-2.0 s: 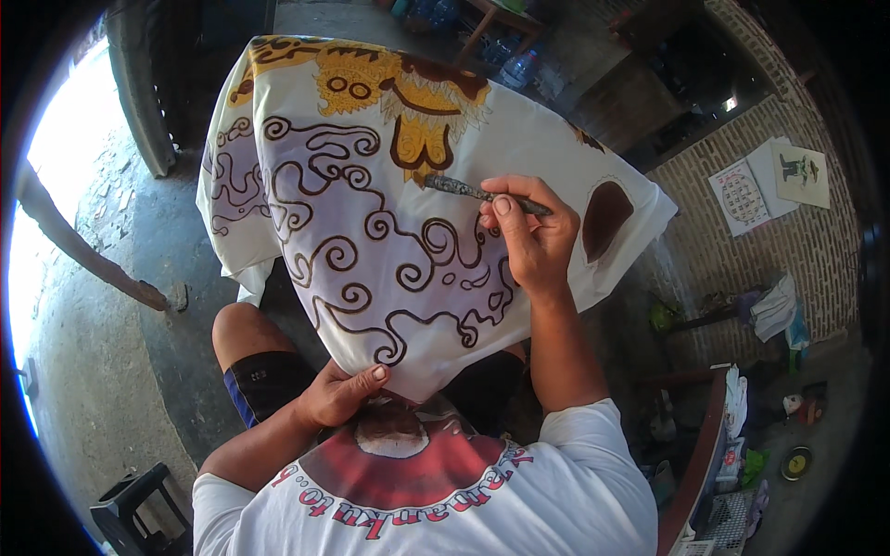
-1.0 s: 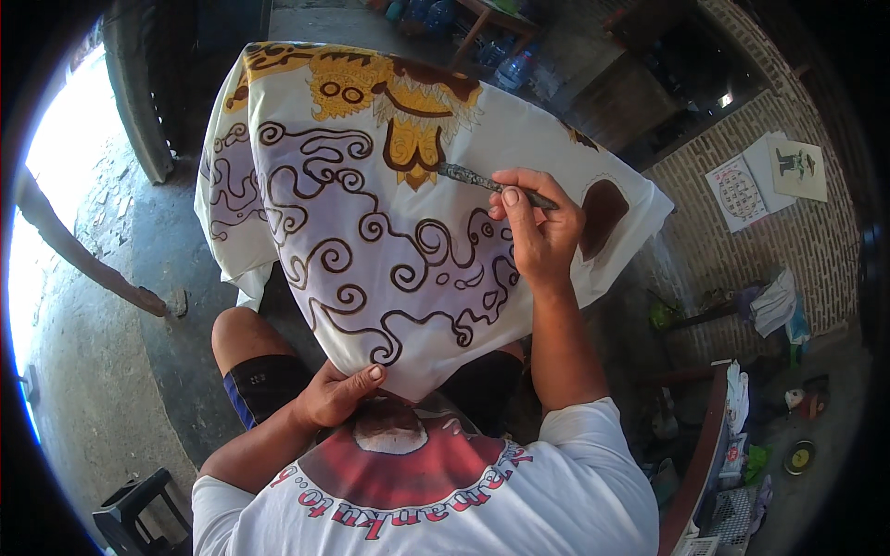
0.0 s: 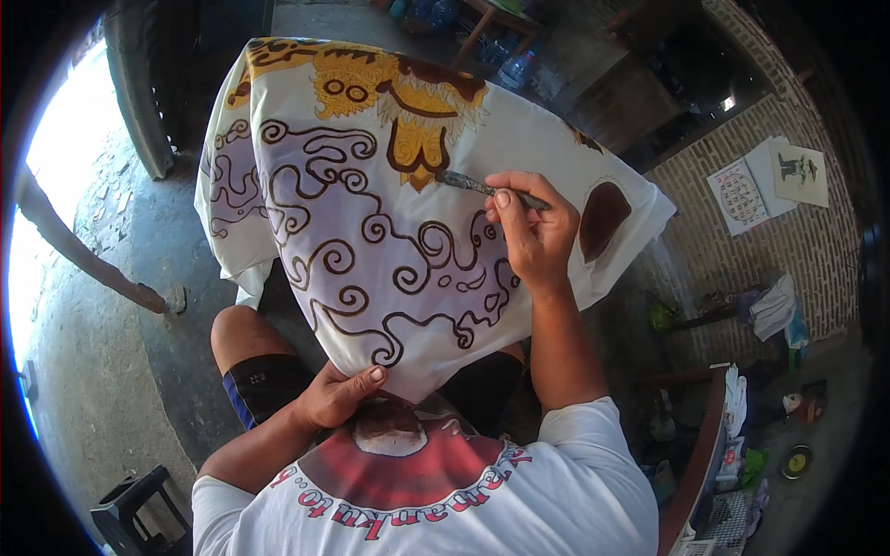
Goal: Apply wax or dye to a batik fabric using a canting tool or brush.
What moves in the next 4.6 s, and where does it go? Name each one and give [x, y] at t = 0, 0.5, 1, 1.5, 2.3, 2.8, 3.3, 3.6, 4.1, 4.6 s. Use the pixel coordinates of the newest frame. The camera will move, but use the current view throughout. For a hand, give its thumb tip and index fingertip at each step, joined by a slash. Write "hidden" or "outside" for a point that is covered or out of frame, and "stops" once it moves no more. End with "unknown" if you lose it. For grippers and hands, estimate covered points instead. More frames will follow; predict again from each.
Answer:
dark wax brush: [491, 190] [491, 192] [490, 191] [474, 192] [460, 193] [460, 196] [459, 196] [499, 207] [609, 298] hidden
right hand: [503, 192]/[496, 183] [504, 194]/[495, 184] [505, 194]/[496, 184] [487, 195]/[479, 184] [472, 195]/[463, 182] [472, 198]/[463, 186] [472, 200]/[463, 188] [525, 215]/[512, 201] [642, 311]/[627, 302] [596, 377]/[589, 373]

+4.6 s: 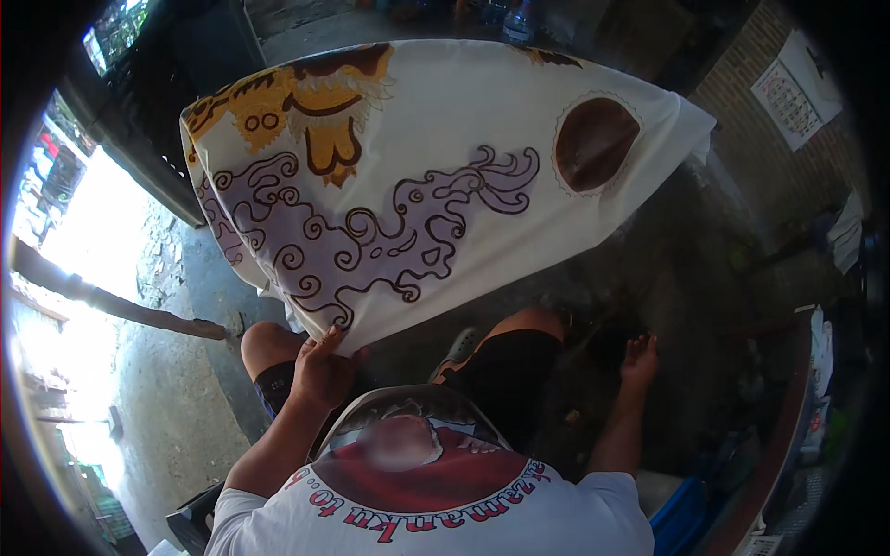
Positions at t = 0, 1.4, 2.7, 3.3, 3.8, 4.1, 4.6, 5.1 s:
dark wax brush: hidden hidden [431, 124] [404, 124] [382, 131] [366, 138] [358, 142] [361, 144]
white patterned batik cloth: [382, 192] [382, 191] [352, 199] stops
left hand: [334, 330]/[340, 314] [317, 341]/[315, 317] [333, 358]/[340, 327] [334, 359]/[346, 333] stops
right hand: [655, 336]/[649, 332] [618, 380]/[612, 374] [492, 116]/[460, 109] [450, 111]/[430, 107] [406, 124]/[395, 119] [382, 133]/[374, 127] [372, 141]/[364, 134] [374, 144]/[366, 134]

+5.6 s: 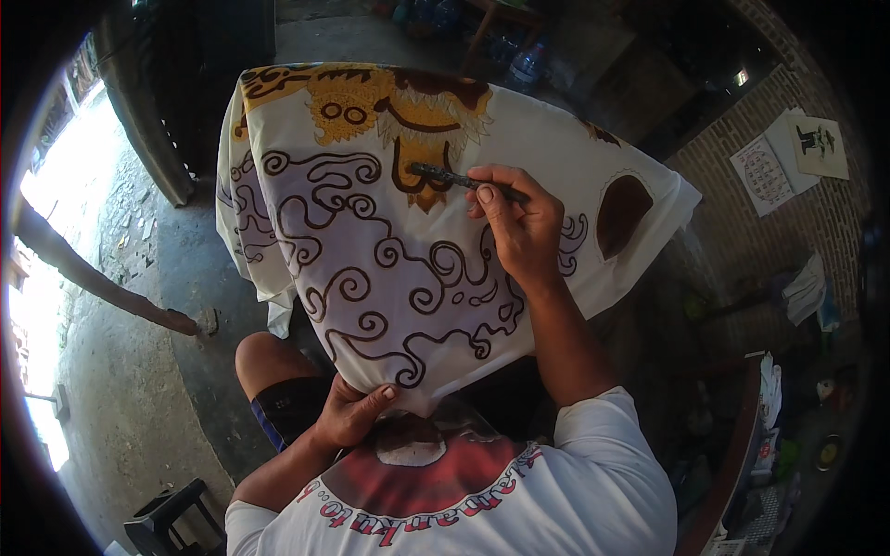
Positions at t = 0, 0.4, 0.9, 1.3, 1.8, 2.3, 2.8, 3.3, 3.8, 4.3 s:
dark wax brush: [467, 182] [470, 189] [462, 194] [469, 191] [471, 187] [475, 174] [464, 171] [465, 172] [470, 171] [479, 156]
right hand: [484, 188]/[475, 175] [488, 194]/[478, 181] [479, 198]/[468, 185] [485, 198]/[476, 184] [487, 194]/[479, 181] [492, 179]/[481, 166] [478, 177]/[470, 163] [478, 177]/[470, 163] [485, 176]/[476, 164] [496, 162]/[487, 150]

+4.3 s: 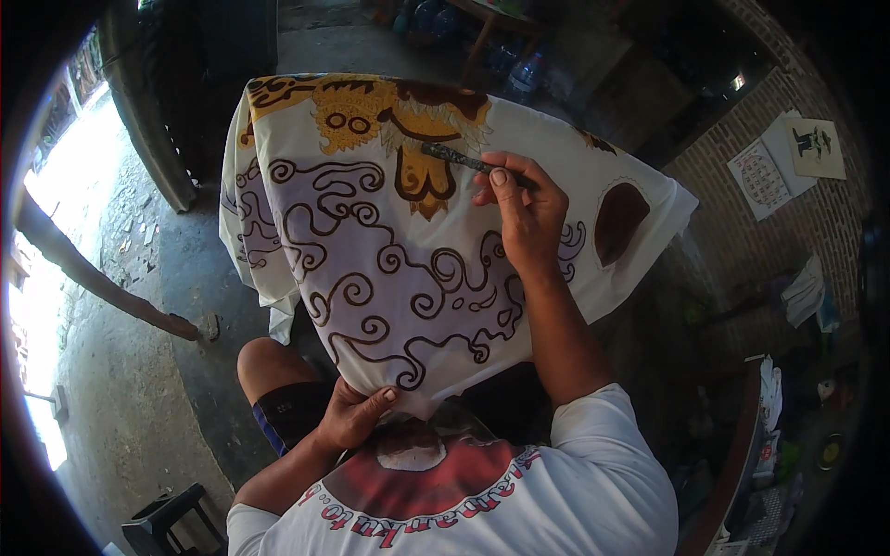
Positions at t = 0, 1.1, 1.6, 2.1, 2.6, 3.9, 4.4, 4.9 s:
dark wax brush: [480, 165] [466, 171] [472, 173] [466, 174] [473, 175] [460, 174] [460, 173] [501, 167]
right hand: [496, 171]/[487, 159] [482, 175]/[473, 162] [486, 177]/[476, 165] [481, 178]/[472, 167] [487, 179]/[478, 168] [473, 178]/[466, 166] [474, 177]/[466, 166] [517, 171]/[509, 161]

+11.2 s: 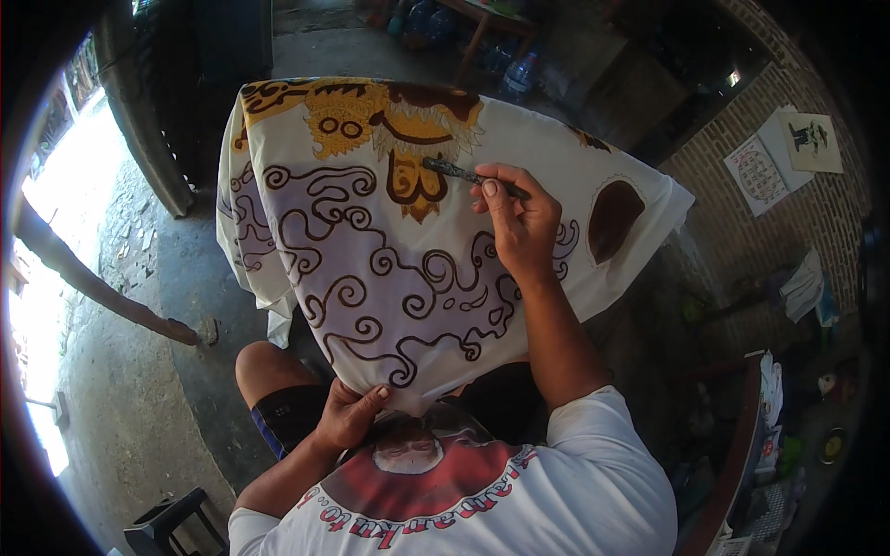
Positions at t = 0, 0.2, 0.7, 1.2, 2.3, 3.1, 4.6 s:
dark wax brush: [476, 178] [473, 178] [526, 207] [628, 323] hidden [619, 287] [477, 208]
white patterned batik cloth: [421, 240] [421, 240] [420, 239] [421, 227] [473, 218] [426, 237] [421, 240]
left hand: [385, 391]/[394, 368] [386, 390]/[395, 368] [394, 388]/[399, 367] [374, 361]/[380, 350] [345, 362]/[342, 355] [404, 388]/[405, 362] [411, 397]/[420, 372]
right hand: [491, 181]/[481, 172] [488, 181]/[478, 172] [563, 215]/[549, 204] [651, 339]/[640, 331] [594, 424]/[594, 423] [644, 304]/[632, 288] [495, 213]/[488, 201]

